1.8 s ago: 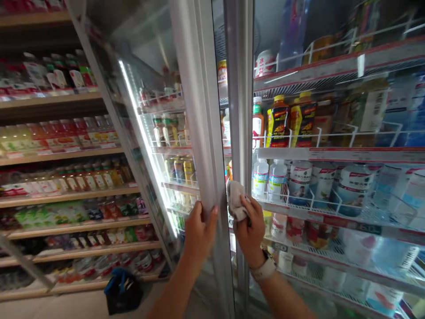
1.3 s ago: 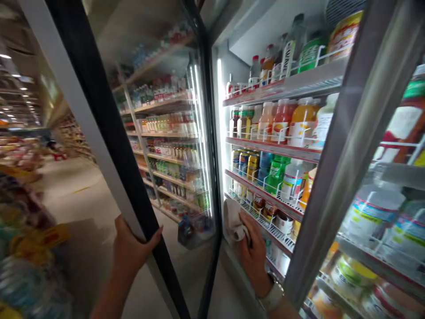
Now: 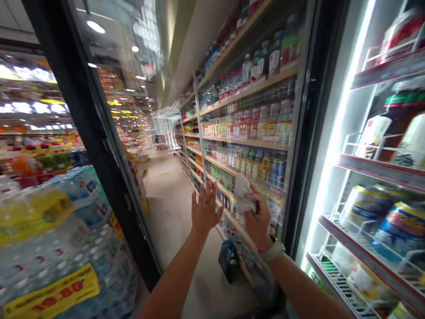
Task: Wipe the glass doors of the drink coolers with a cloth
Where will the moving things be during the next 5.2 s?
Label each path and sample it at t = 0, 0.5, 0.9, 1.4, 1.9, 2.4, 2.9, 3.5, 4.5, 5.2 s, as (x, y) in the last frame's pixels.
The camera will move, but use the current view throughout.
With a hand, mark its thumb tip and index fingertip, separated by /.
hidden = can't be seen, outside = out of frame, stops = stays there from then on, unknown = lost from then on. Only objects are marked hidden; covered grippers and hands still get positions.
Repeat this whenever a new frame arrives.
white cleaning cloth: (244, 195) (233, 225) (231, 176) (232, 193) (229, 216) (225, 196) (228, 187) (223, 204) (221, 193) (222, 202)
framed glass cooler door: (209, 168) (215, 166) (221, 164) (222, 164) (221, 165) (220, 166) (217, 164) (214, 166) (204, 174) (201, 174)
left hand: (223, 205)/(214, 187) (224, 206)/(215, 187) (223, 206)/(214, 186) (221, 206)/(213, 187) (213, 211)/(210, 197) (215, 222)/(209, 206) (216, 223)/(210, 207) (215, 222)/(211, 207) (203, 213)/(202, 200) (203, 212)/(202, 199)
right hand: (248, 206)/(243, 198) (232, 235)/(225, 222) (223, 190)/(219, 177) (226, 205)/(218, 196) (229, 223)/(219, 218) (223, 210)/(215, 200) (224, 201)/(216, 190) (221, 217)/(213, 209) (211, 208)/(209, 193) (216, 216)/(213, 201)

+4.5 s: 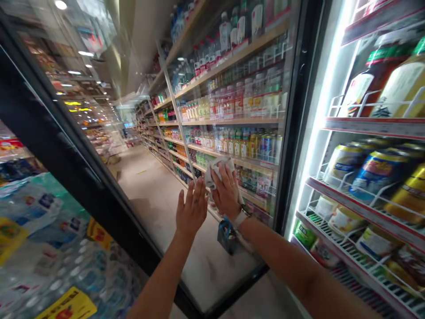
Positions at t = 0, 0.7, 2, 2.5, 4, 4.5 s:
white cleaning cloth: (220, 174) (222, 183) (228, 209) (231, 182) (239, 176) (236, 210)
left hand: (205, 198)/(204, 183) (205, 197)/(204, 182) (206, 197)/(203, 182) (205, 197)/(203, 182) (224, 191)/(224, 177) (221, 193)/(225, 179)
right hand: (213, 191)/(208, 175) (218, 198)/(213, 183) (221, 217)/(225, 203) (221, 195)/(226, 179) (231, 193)/(235, 178) (231, 219)/(232, 205)

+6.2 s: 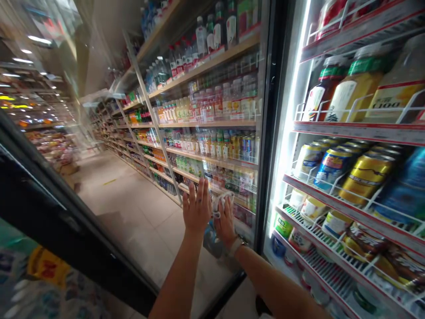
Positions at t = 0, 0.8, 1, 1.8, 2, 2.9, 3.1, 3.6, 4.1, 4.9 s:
white cleaning cloth: (222, 205) (221, 216) (223, 178) (225, 180) (225, 181) (227, 195) (227, 212) (227, 174) (229, 206) (229, 209)
right hand: (217, 215)/(220, 200) (218, 223)/(219, 208) (216, 192)/(221, 176) unknown

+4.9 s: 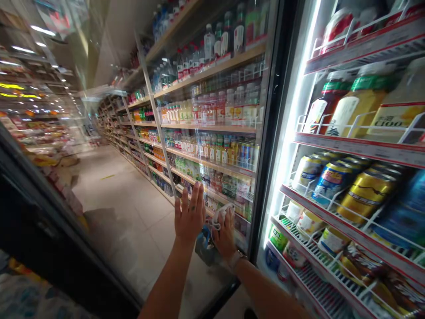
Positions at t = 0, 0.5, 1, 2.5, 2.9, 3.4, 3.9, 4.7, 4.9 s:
white cleaning cloth: (222, 217) (237, 174) (238, 197) (251, 198) (227, 183) (218, 220) (216, 173) (197, 171) (192, 196)
framed glass cooler door: (182, 162) (179, 163) (177, 163) (182, 160) (179, 160) (180, 163) (182, 160) (173, 164) (170, 167)
left hand: (203, 202)/(203, 188) (202, 202)/(202, 188) (202, 202)/(202, 189) (201, 198)/(200, 185) (202, 200)/(201, 187) (202, 201)/(202, 187) (201, 200)/(200, 187) (173, 205)/(162, 187) (175, 210)/(162, 189)
right hand: (215, 225)/(219, 210) (226, 185)/(234, 170) (232, 203)/(237, 190) (245, 202)/(252, 191) (219, 193)/(223, 177) (211, 231)/(209, 215) (207, 187)/(207, 169) (186, 189)/(180, 166) (183, 214)/(175, 195)

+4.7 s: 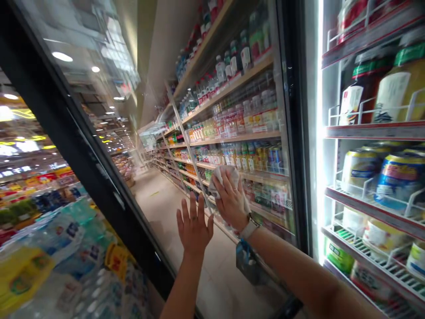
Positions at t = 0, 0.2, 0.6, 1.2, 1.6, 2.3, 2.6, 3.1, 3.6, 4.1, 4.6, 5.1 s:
white cleaning cloth: (227, 182) (226, 204) (234, 231) (234, 235) (221, 192) (231, 203) (219, 205) (226, 217) (218, 186) (227, 216) (219, 200) (205, 170)
framed glass cooler door: (207, 177) (205, 180) (204, 183) (206, 182) (209, 176) (209, 182) (210, 181) (215, 175) (221, 162) (229, 167) (225, 164) (221, 166)
left hand: (211, 213)/(201, 198) (214, 217)/(202, 199) (215, 218)/(203, 201) (212, 217)/(206, 203) (211, 216)/(204, 201) (222, 225)/(208, 205) (225, 242)/(221, 216) (233, 226)/(221, 205) (222, 196)/(230, 176) (228, 227)/(234, 211) (225, 208)/(225, 193) (215, 177)/(209, 161)
right hand: (220, 198)/(213, 178) (220, 221)/(211, 204) (231, 245)/(219, 228) (228, 249)/(220, 230) (217, 209)/(209, 189) (226, 223)/(221, 201) (213, 226)/(223, 200) (238, 188)/(236, 168) (235, 187)/(232, 168) (235, 190)/(235, 170) (234, 188)/(234, 169) (232, 186)/(232, 169)

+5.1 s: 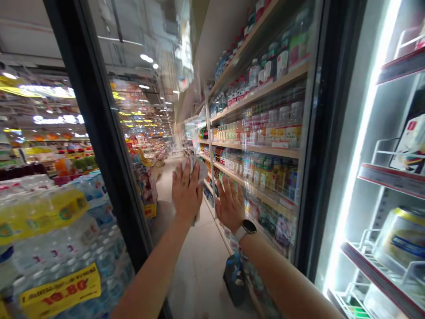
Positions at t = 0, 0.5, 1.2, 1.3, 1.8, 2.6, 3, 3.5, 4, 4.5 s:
white cleaning cloth: (193, 175) (203, 228) (200, 211) (202, 227) (194, 173) (194, 173) (207, 227) (204, 178) (210, 241) (166, 198)
left hand: (201, 185)/(198, 168) (208, 234)/(214, 221) (206, 219)/(208, 205) (208, 231)/(211, 217) (202, 181)/(201, 162) (202, 183)/(203, 167) (214, 232)/(224, 222) (211, 188)/(215, 170) (212, 242)/(224, 234) (173, 206)/(170, 190)
right hand: (217, 199)/(219, 182) (218, 199)/(219, 181) (218, 199)/(220, 181) (218, 199)/(220, 182) (218, 199)/(219, 182) (217, 200)/(219, 182) (236, 199)/(235, 181) stops

